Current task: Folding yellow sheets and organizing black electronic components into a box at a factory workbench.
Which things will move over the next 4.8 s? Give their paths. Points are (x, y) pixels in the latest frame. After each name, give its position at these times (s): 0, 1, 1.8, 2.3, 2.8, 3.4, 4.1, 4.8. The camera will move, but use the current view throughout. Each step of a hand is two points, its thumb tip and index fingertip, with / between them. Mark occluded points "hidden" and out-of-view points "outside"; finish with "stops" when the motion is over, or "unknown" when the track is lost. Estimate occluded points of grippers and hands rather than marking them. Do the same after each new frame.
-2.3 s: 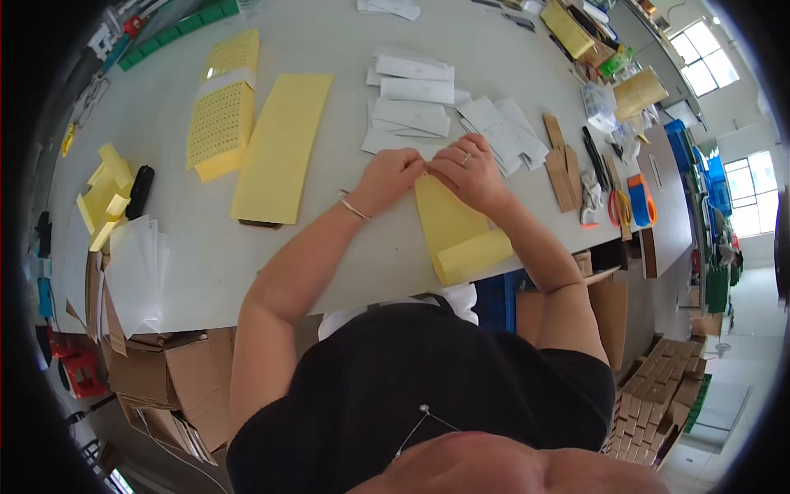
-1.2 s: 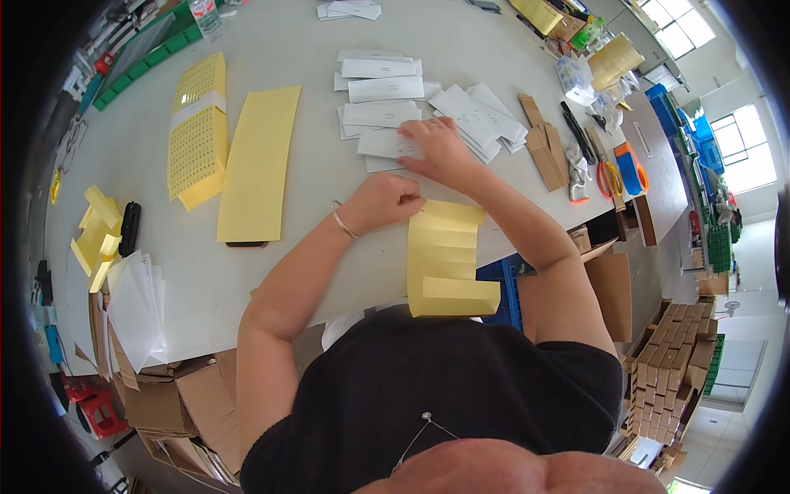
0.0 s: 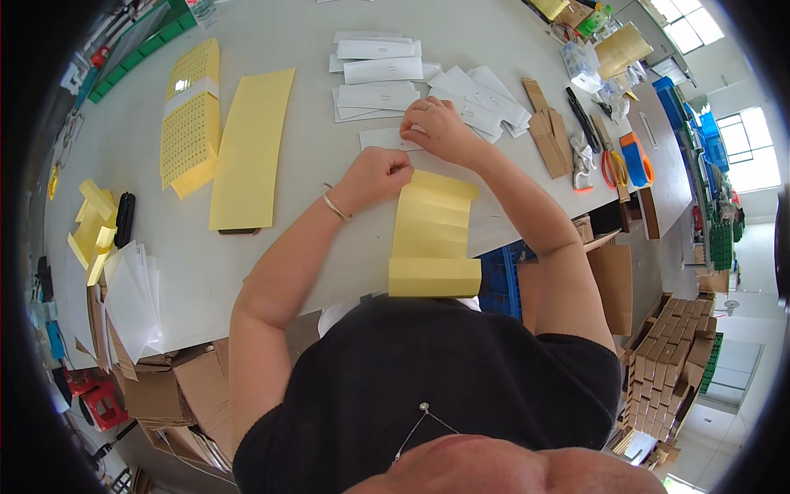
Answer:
creased yellow backing sheet: (433, 235) (444, 216) (432, 222) (418, 199) (439, 193) (64, 205) (91, 231) (84, 233)
yellow sticker sheet: (251, 149) (251, 149) (251, 149) (251, 149) (251, 149) (251, 149) (251, 149) (244, 123)
white paper packet: (390, 140) (471, 119) hidden hidden hidden hidden hidden hidden
white paper packet: (377, 96) (377, 96) (373, 96) (427, 106) hidden hidden hidden hidden
left hand: (408, 169)/(401, 179) (400, 147)/(401, 165) (408, 154)/(404, 168) (389, 129)/(392, 141) (406, 143)/(397, 150) (63, 254)/(68, 250) (86, 258)/(81, 273) (225, 187)/(222, 184)
right hand: (408, 136)/(408, 130) (416, 156)/(415, 149) (391, 104)/(385, 82) (455, 123)/(445, 97) (464, 128)/(455, 130) (447, 127)/(438, 131) (434, 142)/(430, 142) (431, 150)/(427, 148)

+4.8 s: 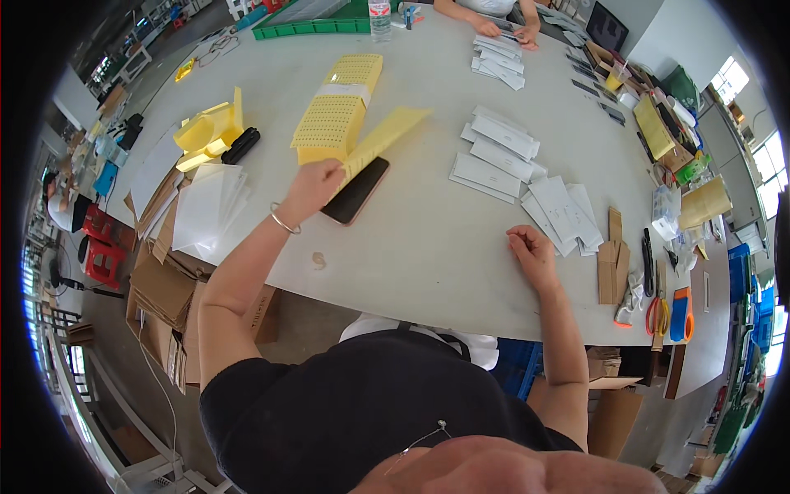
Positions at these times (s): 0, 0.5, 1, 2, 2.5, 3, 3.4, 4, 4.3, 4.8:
yellow sticker sheet: (380, 140) (335, 138) (360, 200) (448, 264) (454, 239) (451, 237) (466, 252) (462, 262) (459, 274) (453, 298)
left hand: (341, 178)/(340, 174) (286, 134)/(300, 128) (318, 171)/(332, 175) (375, 289)/(384, 285) (394, 327)/(402, 324) (420, 196)/(402, 162) (443, 204)/(444, 181) (439, 207)/(443, 183) (437, 207)/(438, 199) (463, 238)/(455, 235)
right hand: (512, 237)/(510, 235) (513, 238)/(512, 235) (505, 238)/(505, 230) (496, 217)/(492, 213) (485, 235)/(467, 226) (475, 237)/(470, 221) (500, 213)/(506, 182) (501, 211)/(503, 189) (491, 219)/(498, 220) (495, 205)/(496, 202)

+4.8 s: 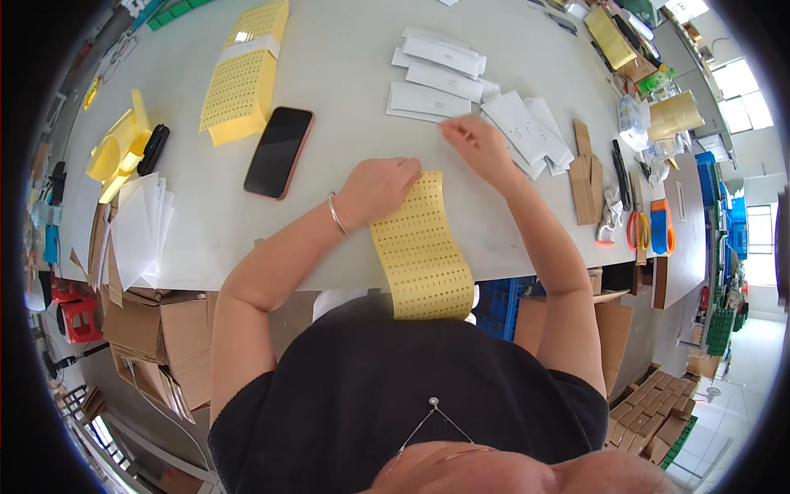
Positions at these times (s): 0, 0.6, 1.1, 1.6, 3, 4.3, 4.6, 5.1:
yellow sticker sheet: (420, 247) (424, 244) (431, 234) (425, 236) (410, 268) (407, 272) stops
white paper packet: (430, 101) (430, 101) (430, 101) (430, 101) (430, 101) (409, 168) (454, 141) (516, 142)
white paper packet: (441, 54) (441, 54) (427, 59) (417, 78) (405, 125) stops
left hand: (416, 178)/(407, 177) (425, 176)/(422, 173) (426, 166)/(420, 162) (420, 167)/(416, 162) (406, 190)/(399, 193) (407, 201)/(400, 202) stops
right hand: (446, 134)/(447, 129) (497, 101)/(506, 82) (471, 63)/(472, 58) (413, 57)/(429, 46) (436, 196)/(436, 190) (428, 170)/(418, 144) (474, 159)/(479, 135) (428, 198)/(426, 191)

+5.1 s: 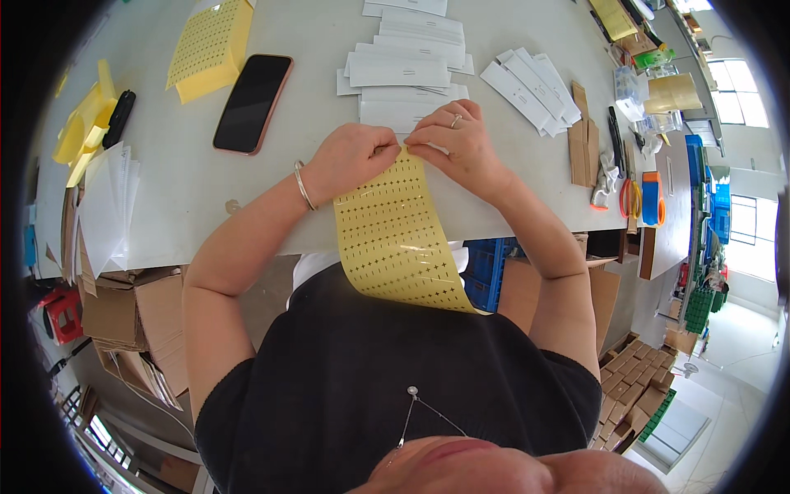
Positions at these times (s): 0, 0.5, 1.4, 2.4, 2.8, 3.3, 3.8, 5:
yellow sticker sheet: (394, 235) (394, 214) (393, 211) (396, 207) (398, 208) (397, 209) (396, 212) (397, 215)
white paper packet: (397, 69) (396, 68) (455, 72) (513, 88) (513, 88) hidden hidden hidden
white paper packet: hidden hidden (394, 69) (392, 68) (390, 61) (508, 86) (502, 95) hidden
right hand: (418, 150)/(416, 141) (412, 68)/(411, 64) (470, 92)/(466, 58) (414, 67)/(413, 65) (409, 85)/(409, 55) (522, 93)/(521, 78) (408, 146)/(408, 141) (412, 147)/(409, 137)

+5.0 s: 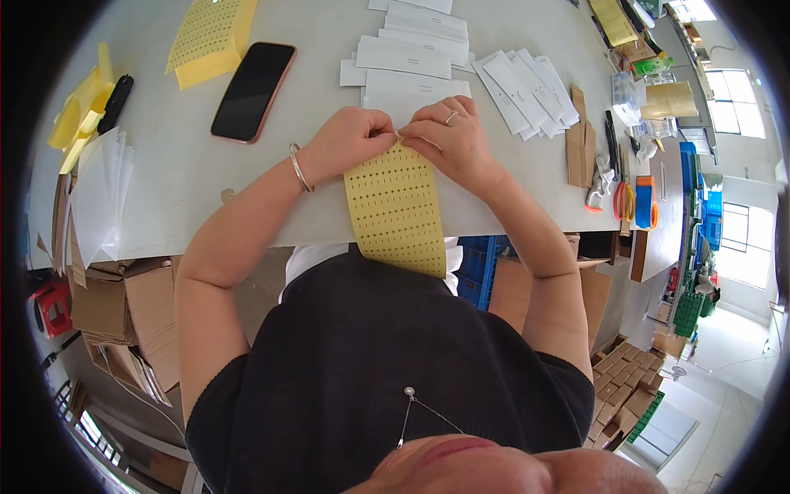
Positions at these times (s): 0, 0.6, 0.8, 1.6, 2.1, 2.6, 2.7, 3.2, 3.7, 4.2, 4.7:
yellow sticker sheet: (395, 210) (396, 208) (397, 209) (401, 209) (406, 205) (405, 212) (405, 213) (405, 209) (409, 201) stops
white paper packet: (404, 111) (408, 113) (410, 113) (504, 110) hidden hidden hidden hidden hidden hidden hidden
white paper packet: (413, 86) (413, 86) (413, 86) (413, 86) (414, 86) (414, 101) (414, 107) (516, 97) (516, 97) (516, 97) hidden
white paper packet: (404, 57) (404, 57) (404, 57) (404, 57) (404, 57) (404, 57) (404, 57) (404, 57) (418, 64) (414, 64) (499, 103)
left hand: (394, 137)/(380, 143) (397, 143)/(385, 147) (399, 147)/(390, 149) (396, 141)/(389, 144) (400, 143)/(396, 147) (398, 152)/(395, 154) (397, 153)/(392, 155) (397, 145)/(390, 149) (397, 137)/(390, 144) (402, 143)/(392, 147) (394, 137)/(389, 147)
right hand: (413, 142)/(410, 132) (422, 110)/(421, 100) (423, 123)/(419, 88) (411, 142)/(412, 134) (425, 84)/(425, 76) (430, 119)/(426, 87) (432, 124)/(432, 93) (431, 136)/(431, 124) (431, 72)/(432, 71) (425, 82)/(432, 54) (429, 124)/(425, 112)

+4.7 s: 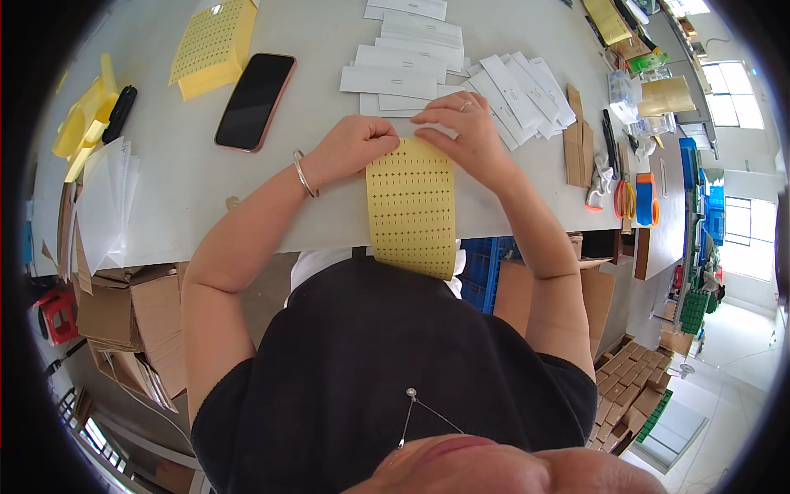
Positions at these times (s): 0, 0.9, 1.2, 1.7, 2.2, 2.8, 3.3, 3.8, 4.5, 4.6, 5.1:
yellow sticker sheet: (411, 207) (417, 205) (417, 204) (416, 207) (415, 206) (418, 208) (417, 209) (419, 206) (425, 210) (425, 211) (424, 220)
white paper packet: (388, 82) (388, 77) (439, 70) (497, 101) hidden hidden hidden hidden hidden hidden hidden
white paper packet: (413, 104) (413, 104) (413, 104) (413, 104) (420, 97) (464, 82) (496, 103) (496, 103) hidden hidden hidden
white paper packet: hidden hidden hidden hidden hidden (409, 104) (409, 104) (405, 100) (497, 102) stops
right hand: (429, 130)/(425, 117) (397, 90)/(395, 60) (455, 91)/(467, 64) (412, 143)/(411, 135) (436, 96)/(435, 89) (473, 107)/(484, 81) (410, 146)/(412, 139) (416, 104)/(418, 88) (434, 136)/(436, 126) (420, 147)/(421, 138) (428, 120)/(429, 117)

